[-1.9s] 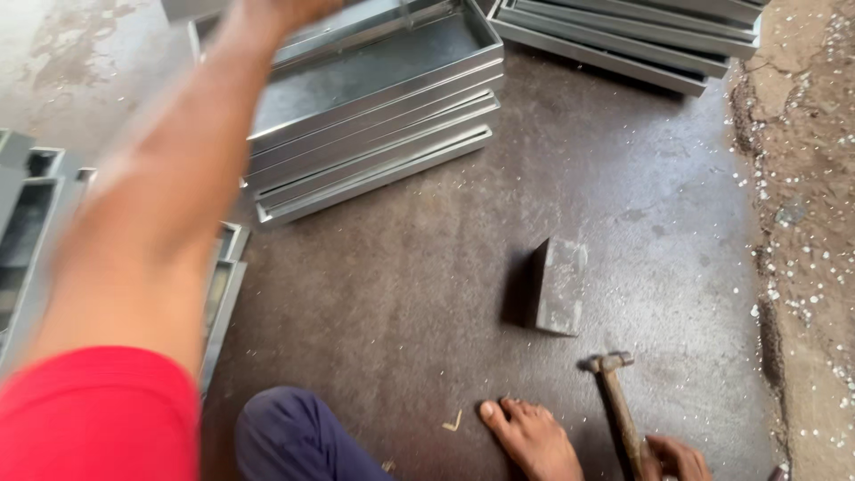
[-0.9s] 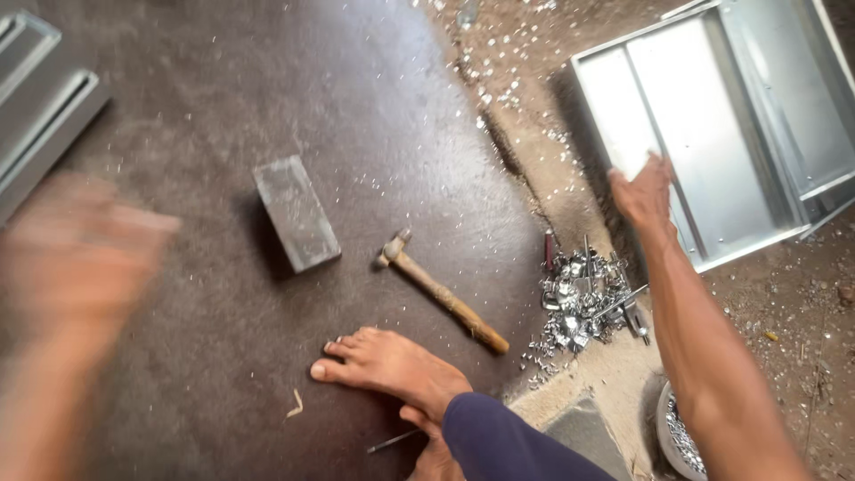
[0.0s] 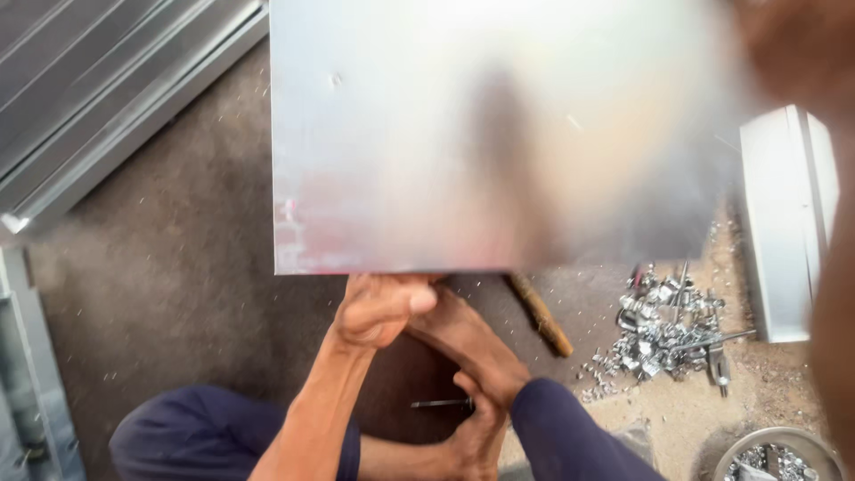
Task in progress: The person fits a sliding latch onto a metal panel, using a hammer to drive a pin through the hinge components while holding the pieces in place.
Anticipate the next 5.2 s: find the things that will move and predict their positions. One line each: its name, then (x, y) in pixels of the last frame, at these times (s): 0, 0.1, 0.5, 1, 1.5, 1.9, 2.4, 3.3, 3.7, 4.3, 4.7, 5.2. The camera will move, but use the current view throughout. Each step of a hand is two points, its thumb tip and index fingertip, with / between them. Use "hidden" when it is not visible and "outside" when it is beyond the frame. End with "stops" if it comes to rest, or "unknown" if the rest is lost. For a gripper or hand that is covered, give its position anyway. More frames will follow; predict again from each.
flat galvanized metal panel: (494, 120) (440, 112) (433, 138) (437, 193) (403, 194) (412, 187) stops
wooden-handled hammer: (532, 305) (532, 305) (532, 305) (532, 305) (532, 305) (532, 305) (532, 305) (532, 305) (716, 326) (694, 346) (637, 350) (594, 380)
rectangular steel block: (429, 134) (429, 134) (412, 242) hidden hidden hidden hidden hidden hidden hidden hidden hidden
left hand: (428, 272)/(432, 234) (414, 238)/(412, 224) (337, 197)/(344, 196) (363, 282)/(362, 276) (370, 298)/(366, 288) (582, 320)/(575, 316) (665, 346)/(675, 342) (651, 339)/(661, 328) (574, 293)/(581, 281) (606, 285)/(605, 262) (616, 284)/(622, 267) (654, 314)/(671, 314)
right hand: (547, 218)/(527, 193) (537, 248)/(509, 226) (437, 280)/(432, 208) (566, 257)/(562, 241) (574, 275)/(579, 264) (719, 332)/(717, 314) (704, 383)/(712, 365) (648, 352)/(680, 330) (605, 345)/(615, 319) (656, 379)/(643, 374) (633, 405)/(639, 383) (696, 369)/(706, 355)

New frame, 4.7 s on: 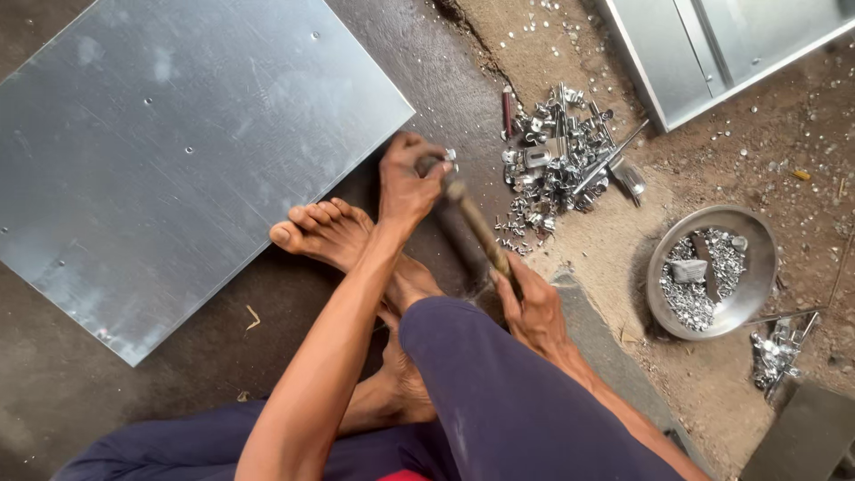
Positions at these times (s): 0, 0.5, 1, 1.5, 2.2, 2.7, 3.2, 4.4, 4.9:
wooden-handled hammer: (478, 227) (466, 261) stops
sliding latch bolt with hasp: (612, 159) (612, 159) (588, 152) (600, 210) (291, 194) (242, 203) (278, 212) (219, 213) (187, 191)
small metal guide bracket: hidden hidden hidden (251, 240) (242, 248) (252, 248) (338, 202) (285, 167) (277, 130)
small metal guide bracket: hidden hidden hidden (230, 205) (230, 205) (230, 205) (230, 205) (250, 230) (206, 187)
left hand: (444, 168)/(440, 149) (501, 179)/(515, 172) (418, 186)/(415, 185) (31, 274)/(10, 297) (167, 275)/(143, 259) (199, 276)/(184, 262) (173, 258)/(154, 209) (160, 244)/(135, 212) (184, 248)/(184, 232)
right hand: (498, 277)/(500, 254) (545, 218)/(552, 200) (567, 164)/(575, 145) (322, 252)/(296, 235) (290, 249)/(277, 229) (288, 239)/(282, 232) (321, 215)/(316, 224) (281, 218)/(274, 222) (252, 218)/(236, 203)

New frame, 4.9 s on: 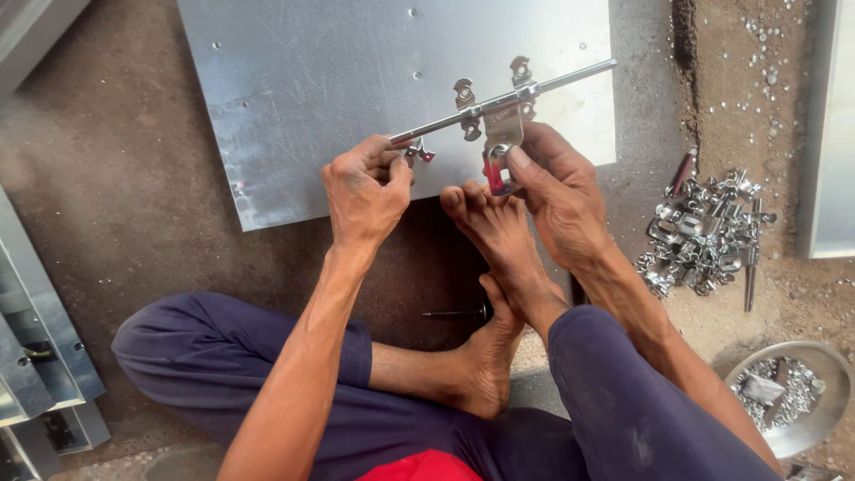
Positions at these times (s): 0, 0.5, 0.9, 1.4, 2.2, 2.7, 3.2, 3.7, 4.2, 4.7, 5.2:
sliding latch bolt with hasp: (502, 106) (472, 119) (430, 153) (423, 148) (425, 159) (422, 155) (436, 165) (429, 157) (429, 154) (428, 153) (432, 160)
small metal guide bracket: (524, 88) (493, 106) (428, 133) (417, 123) (418, 95) (404, 94) (424, 98) (419, 91) stops
small metal guide bracket: (468, 110) (443, 122) (424, 177) (426, 172) (424, 180) stops
small metal latch staple: (418, 152) (471, 183) (469, 164) (463, 149) (468, 159) stops
dark red marker pen: (681, 174) (681, 174) (681, 174) (681, 174) (681, 174) (682, 161) (683, 128) (465, 180) (458, 177) (435, 184) (454, 77)
left hand: (405, 155)/(410, 141) (456, 184)/(445, 164) (401, 194)/(398, 171) (419, 189)/(414, 172) (412, 100)/(390, 82) (414, 154)/(385, 76) (437, 174)/(415, 74) (431, 166)/(410, 73) stops
right hand: (521, 157)/(503, 137) (491, 164)/(472, 143) (468, 156)/(460, 142) (459, 174)/(444, 138) (453, 181)/(438, 148) (697, 161)/(711, 147) (641, 133)/(642, 122) (459, 188)/(455, 173) (440, 192)/(440, 175) (428, 200)/(420, 184) (441, 80)/(440, 71)

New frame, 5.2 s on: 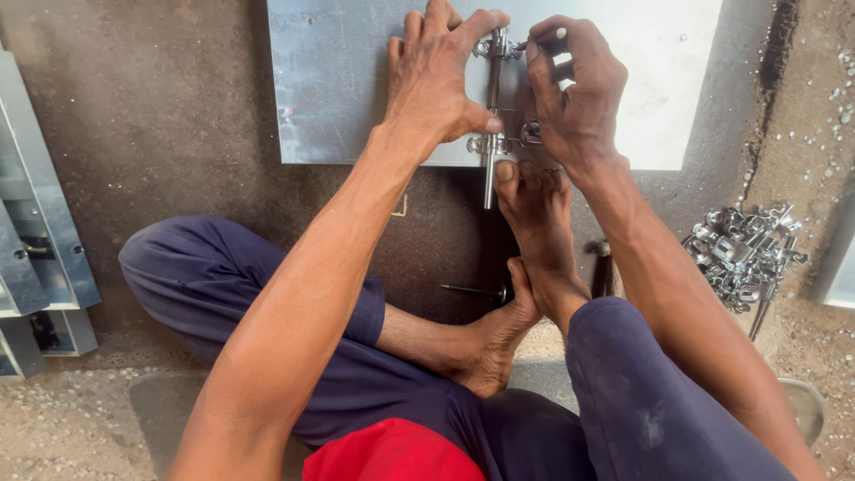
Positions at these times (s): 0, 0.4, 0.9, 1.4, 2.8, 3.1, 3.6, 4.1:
sliding latch bolt with hasp: (494, 127) (491, 124) (493, 117) (493, 118) (510, 108) (510, 110) (506, 111) (501, 122)
dark red marker pen: (545, 40) (538, 42) (516, 49) (507, 52) (571, 139) (560, 141) (561, 123) (585, 204)
left hand: (493, 130)/(501, 22) (489, 132)/(500, 24) (492, 129)/(503, 29) (489, 129)/(502, 35) (524, 140)/(528, 113) (526, 147)/(527, 116) (520, 142)/(528, 115) (494, 88)/(487, 8)
right hand: (533, 39)/(536, 30) (524, 45)/(529, 32) (507, 59)/(506, 39) (498, 66)/(497, 46) (574, 143)/(574, 130) (556, 150)/(556, 135) (554, 122)/(555, 112) (588, 213)/(604, 185)

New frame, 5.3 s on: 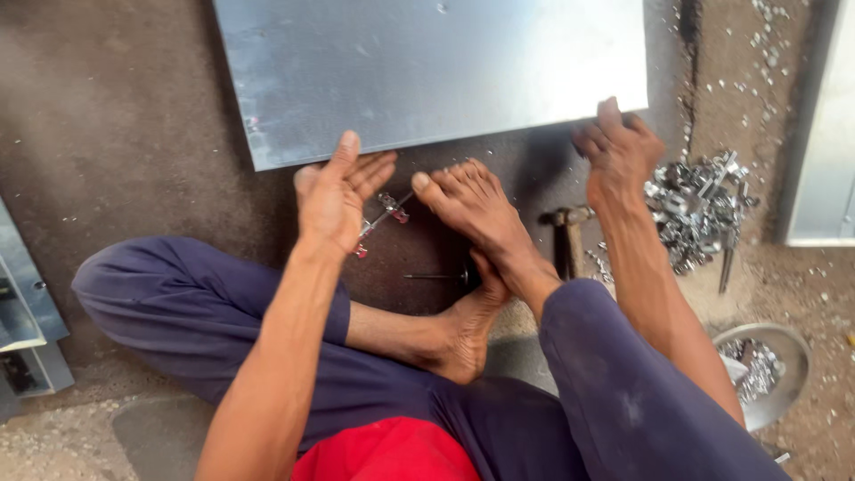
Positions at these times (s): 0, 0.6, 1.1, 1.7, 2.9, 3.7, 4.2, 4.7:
wooden-handled hammer: (573, 247) (573, 247) (573, 247) (563, 248) (696, 167) (577, 175) (547, 166) (590, 148)
flat-headed steel punch: (437, 277) (437, 277) (437, 277) (431, 257) (431, 110) (440, 92) (466, 108) (482, 68)
left hand: (350, 145)/(366, 155) (338, 123)/(359, 133) (350, 139)/(359, 130) (411, 266)/(415, 253) (438, 121)/(437, 107) (450, 99)/(455, 85) (475, 113)/(477, 96) (493, 80)/(496, 67)
right hand: (605, 111)/(601, 124) (615, 103)/(617, 123) (599, 126)/(598, 133) (458, 181)/(443, 166) (680, 276)/(654, 281) (614, 246)/(608, 255) (617, 246)/(619, 263) (621, 229)/(616, 252)

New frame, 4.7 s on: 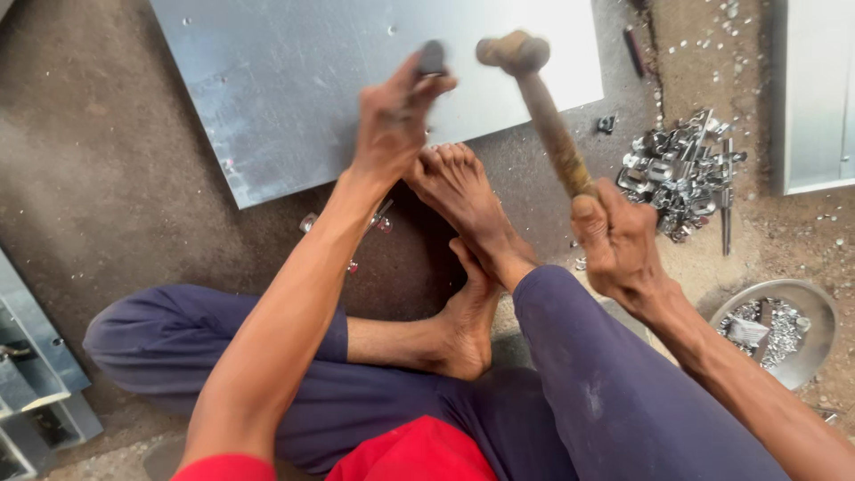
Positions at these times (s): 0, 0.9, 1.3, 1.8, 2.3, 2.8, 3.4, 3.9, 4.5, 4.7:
flat galvanized metal panel: (385, 69) (385, 69) (385, 69) (385, 69) (376, 67) (354, 63) stops
wooden-handled hammer: (553, 131) (576, 137) (622, 131) (550, 129) (627, 30) (450, 113) (454, 112) (702, 73) (537, 43) (598, 9)
flat-headed steel punch: (427, 72) (443, 65) (465, 72) (470, 74) (166, 143) (276, 27) (298, 14) (336, 35) (344, 14) (369, 21)
left hand: (439, 82)/(441, 68) (456, 78)/(459, 64) (464, 89)/(464, 76) (459, 76)/(462, 66) (180, 140)/(161, 129) (313, 39)/(319, 25) (327, 18)/(328, 6) (366, 49)/(365, 40) (370, 36)/(375, 27) (396, 44)/(394, 33)
right hand: (587, 209)/(592, 232) (610, 198)/(601, 221) (629, 202)/(614, 218) (611, 183)/(603, 206) (569, 98)/(597, 101) (475, 175)/(480, 159) (475, 172)/(482, 159) (551, 146)/(547, 154) (521, 149)/(530, 161) (563, 131)/(564, 142)

